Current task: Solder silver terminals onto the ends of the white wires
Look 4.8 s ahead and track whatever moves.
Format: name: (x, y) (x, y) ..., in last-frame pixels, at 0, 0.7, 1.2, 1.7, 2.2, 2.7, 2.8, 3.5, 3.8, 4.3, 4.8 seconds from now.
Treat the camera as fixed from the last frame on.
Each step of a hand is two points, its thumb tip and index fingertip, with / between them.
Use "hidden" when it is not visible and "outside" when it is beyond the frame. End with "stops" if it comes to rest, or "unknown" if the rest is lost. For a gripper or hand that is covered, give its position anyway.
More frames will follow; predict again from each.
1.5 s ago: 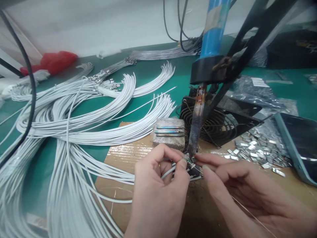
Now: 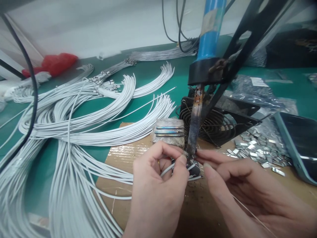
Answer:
left hand: (191, 158)/(187, 162) (188, 161)/(185, 166) (188, 158)/(186, 163) (187, 159)/(184, 163) (190, 159)/(188, 163) (187, 159)/(185, 165) (186, 160)/(184, 164) (187, 161)/(184, 166) (187, 161)/(186, 166) (186, 162)/(185, 169) (185, 162)/(186, 168)
right hand: (203, 166)/(211, 183) (204, 167)/(211, 184) (200, 168)/(205, 179) (205, 170)/(213, 185) (201, 168)/(208, 179) (201, 169)/(208, 180) (201, 168)/(208, 179) (200, 167)/(207, 178) (198, 165)/(205, 175) stops

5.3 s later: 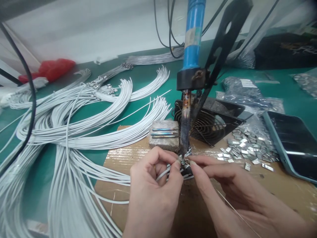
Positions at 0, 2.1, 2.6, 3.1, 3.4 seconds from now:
white wire: (163, 173) hidden outside stops
silver terminal: (186, 161) hidden outside stops
thin solder wire: (232, 207) outside outside (307, 237) outside
white wire: hidden (169, 181) (163, 188) (176, 219) (171, 208)
right hand: (191, 165)/(196, 176) outside/(279, 201) unknown

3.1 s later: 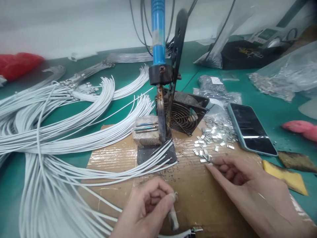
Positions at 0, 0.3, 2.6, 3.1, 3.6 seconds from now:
thin solder wire: (251, 192) (248, 197) hidden hidden (218, 197)
white wire: (161, 202) (155, 193) (148, 201) (149, 190) (150, 191)
silver terminal: (209, 159) (208, 158) hidden hidden (174, 176)
left hand: (180, 193)/(177, 210) (174, 179)/(174, 186) (174, 177)/(161, 192) (172, 179)/(163, 185) (174, 180)/(166, 187)

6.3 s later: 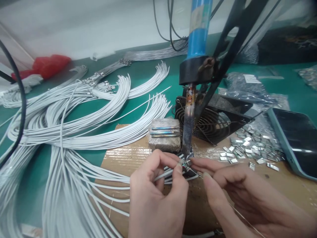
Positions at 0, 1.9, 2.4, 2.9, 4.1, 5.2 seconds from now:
left hand: (179, 166)/(182, 173) (179, 159)/(180, 164) (180, 162)/(182, 167) (178, 161)/(180, 166) (180, 161)/(181, 168) (184, 163)/(185, 172)

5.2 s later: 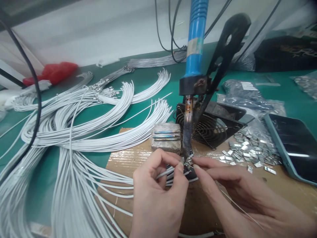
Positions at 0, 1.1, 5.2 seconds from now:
thin solder wire: (238, 206) (235, 205) outside
left hand: (185, 164)/(186, 172) (182, 163)/(181, 171) outside
right hand: (198, 172)/(200, 178) (198, 171)/(199, 178) (243, 209)/(238, 208)

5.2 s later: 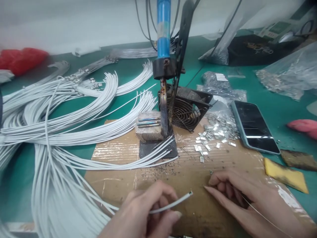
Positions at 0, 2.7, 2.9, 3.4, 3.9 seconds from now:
thin solder wire: (259, 212) hidden hidden (232, 202) (238, 189)
white wire: (169, 206) hidden hidden hidden (160, 191)
silver terminal: (212, 173) hidden hidden (185, 184) (197, 176)

